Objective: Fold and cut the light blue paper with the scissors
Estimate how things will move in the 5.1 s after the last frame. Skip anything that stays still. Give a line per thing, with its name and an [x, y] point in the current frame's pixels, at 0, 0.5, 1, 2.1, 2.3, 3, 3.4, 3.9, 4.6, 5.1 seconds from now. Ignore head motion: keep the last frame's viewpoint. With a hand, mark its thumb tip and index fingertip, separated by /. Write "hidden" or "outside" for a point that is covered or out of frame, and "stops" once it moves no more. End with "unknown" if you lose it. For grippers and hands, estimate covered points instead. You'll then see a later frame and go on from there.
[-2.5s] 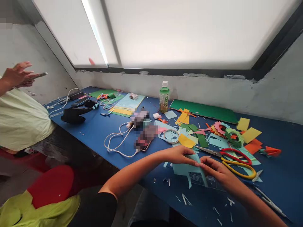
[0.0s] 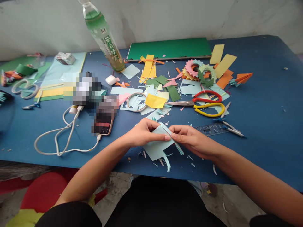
light blue paper: [160, 144] [158, 145] [160, 142] [160, 152] [159, 152] [158, 147] [158, 148] [160, 139] [161, 147] [164, 145]
left hand: [172, 139]/[168, 140] [170, 142]/[168, 142] [171, 141]/[165, 141] [173, 146]/[171, 146] [173, 146]/[170, 147] [172, 140]/[169, 141] [172, 142]/[170, 142] [172, 137]/[167, 138] [172, 131]/[170, 136] [171, 128]/[170, 133]
right hand: [169, 134]/[169, 139] [172, 139]/[172, 143] [170, 138]/[173, 142] [173, 142]/[174, 144] [172, 142]/[174, 144] [170, 135]/[170, 139] [170, 138]/[172, 142] [171, 135]/[174, 139] [172, 130]/[172, 136] [170, 131]/[168, 133]

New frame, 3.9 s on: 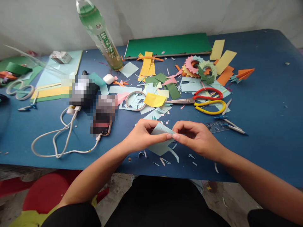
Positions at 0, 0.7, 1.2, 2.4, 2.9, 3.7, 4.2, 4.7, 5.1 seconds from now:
light blue paper: [161, 139] [162, 147] [165, 145] [166, 144] [168, 136] [169, 137] [171, 132] [167, 136] [167, 133]
left hand: [173, 137]/[168, 138] [173, 131]/[171, 135] [172, 128]/[171, 132] [171, 128]/[171, 133] [171, 127]/[172, 128] [170, 127]/[171, 128] [172, 128]/[173, 125] [174, 126]/[171, 128] [169, 124]/[169, 124]
right hand: [172, 135]/[175, 139] [173, 129]/[173, 135] [170, 130]/[169, 132] [173, 131]/[174, 134] [172, 126]/[168, 131] [174, 124]/[166, 128] [174, 127]/[170, 129] [171, 126]/[168, 128] [173, 127]/[173, 131]

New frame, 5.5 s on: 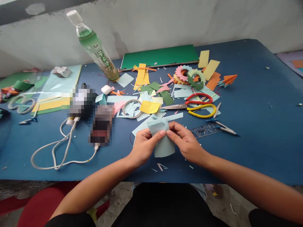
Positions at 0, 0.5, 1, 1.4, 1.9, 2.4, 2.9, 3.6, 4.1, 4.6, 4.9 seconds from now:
light blue paper: [162, 138] [161, 138] [164, 135] [155, 129] [157, 133] [150, 135] [151, 136] [146, 136] [136, 115] [123, 100] [127, 89]
red and yellow handled scissors: [188, 106] [188, 106] [188, 106] [188, 106] [188, 106] [188, 106] [189, 107] [201, 99] [207, 145] [184, 131] [177, 130]
left hand: [165, 131]/[166, 133] [165, 132]/[166, 134] [161, 138]/[166, 137] [153, 142]/[161, 145] [160, 147]/[165, 147] [152, 125]/[152, 122] [151, 124]/[154, 121] [144, 126]/[143, 120] [132, 115]/[134, 112] [121, 111]/[121, 109] [127, 103]/[130, 102]
right hand: [167, 131]/[166, 136] [165, 131]/[165, 134] [171, 136]/[171, 135] [176, 134]/[171, 144] [166, 144]/[171, 150] [170, 131]/[171, 132] [210, 108]/[212, 107] [200, 107]/[205, 97] [197, 145]/[196, 151] [178, 146]/[173, 134] [166, 148]/[169, 133]

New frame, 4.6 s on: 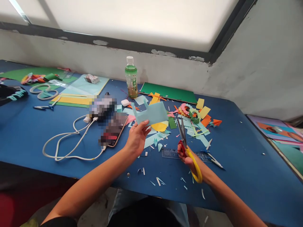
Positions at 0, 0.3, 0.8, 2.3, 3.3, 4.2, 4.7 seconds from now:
light blue paper: [151, 114] [161, 109] [160, 111] [168, 125] [166, 124] [162, 126] [164, 128]
red and yellow handled scissors: [186, 149] [180, 148] [180, 151] [180, 155] stops
left hand: [149, 121]/[147, 120] [160, 117]/[158, 117] [158, 120]/[157, 121] [170, 133]/[170, 137] [169, 132]/[170, 137] [164, 127]/[164, 127] [169, 132]/[165, 137]
right hand: [183, 157]/[176, 151] [172, 159]/[173, 149] [171, 159]/[174, 153] [173, 160]/[175, 162] [172, 159]/[172, 162] [172, 160]/[174, 164] unknown

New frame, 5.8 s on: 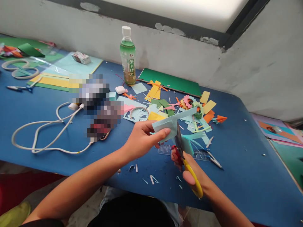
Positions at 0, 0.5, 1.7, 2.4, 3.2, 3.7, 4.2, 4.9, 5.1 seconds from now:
light blue paper: [166, 127] [165, 126] [164, 126] [168, 130] [169, 131] [169, 132] [168, 131] [170, 143] [172, 156]
red and yellow handled scissors: [183, 157] [182, 157] [180, 156] [181, 155] [181, 156] [181, 156] [179, 155] [195, 148] [203, 146]
left hand: [171, 131]/[168, 137] [169, 130]/[168, 135] [168, 128]/[164, 138] [172, 133]/[165, 142] [174, 134]/[169, 143] [175, 135]/[169, 146] [174, 134]/[171, 141] [173, 147]/[166, 151] [173, 160]/[166, 163]
right hand: [176, 161]/[176, 164] [174, 152]/[176, 164] [172, 164]/[172, 165] [171, 155]/[172, 161] [171, 156]/[170, 158] [171, 160]/[171, 160] [170, 161]/[172, 163] [183, 157]/[180, 154] [180, 152]/[187, 152]

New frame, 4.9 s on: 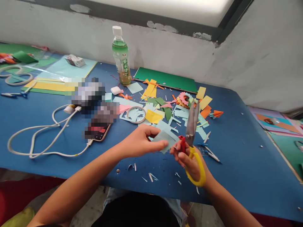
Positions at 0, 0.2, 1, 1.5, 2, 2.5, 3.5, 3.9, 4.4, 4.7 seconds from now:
light blue paper: [166, 141] [168, 153] [166, 127] [151, 115] [157, 123] [157, 123] [157, 123] stops
red and yellow handled scissors: [190, 144] [198, 141] [181, 148] [173, 151] [173, 152] [172, 151] [173, 152] [173, 151] [172, 150] [176, 149]
left hand: [167, 144]/[161, 149] [169, 157]/[163, 161] [164, 129]/[166, 123] [155, 122]/[151, 111] [163, 130]/[159, 122] [162, 130]/[159, 121] [163, 131]/[160, 121] [163, 131]/[160, 120] [163, 131]/[159, 120] [162, 130]/[161, 122]
right hand: [178, 153]/[177, 151] [176, 149]/[183, 148] [173, 155]/[174, 153] [165, 161]/[170, 159] [162, 161]/[166, 156] [165, 159]/[169, 158] [163, 161]/[166, 157] [166, 160]/[169, 160] [167, 157]/[168, 159] [168, 153]/[170, 158]

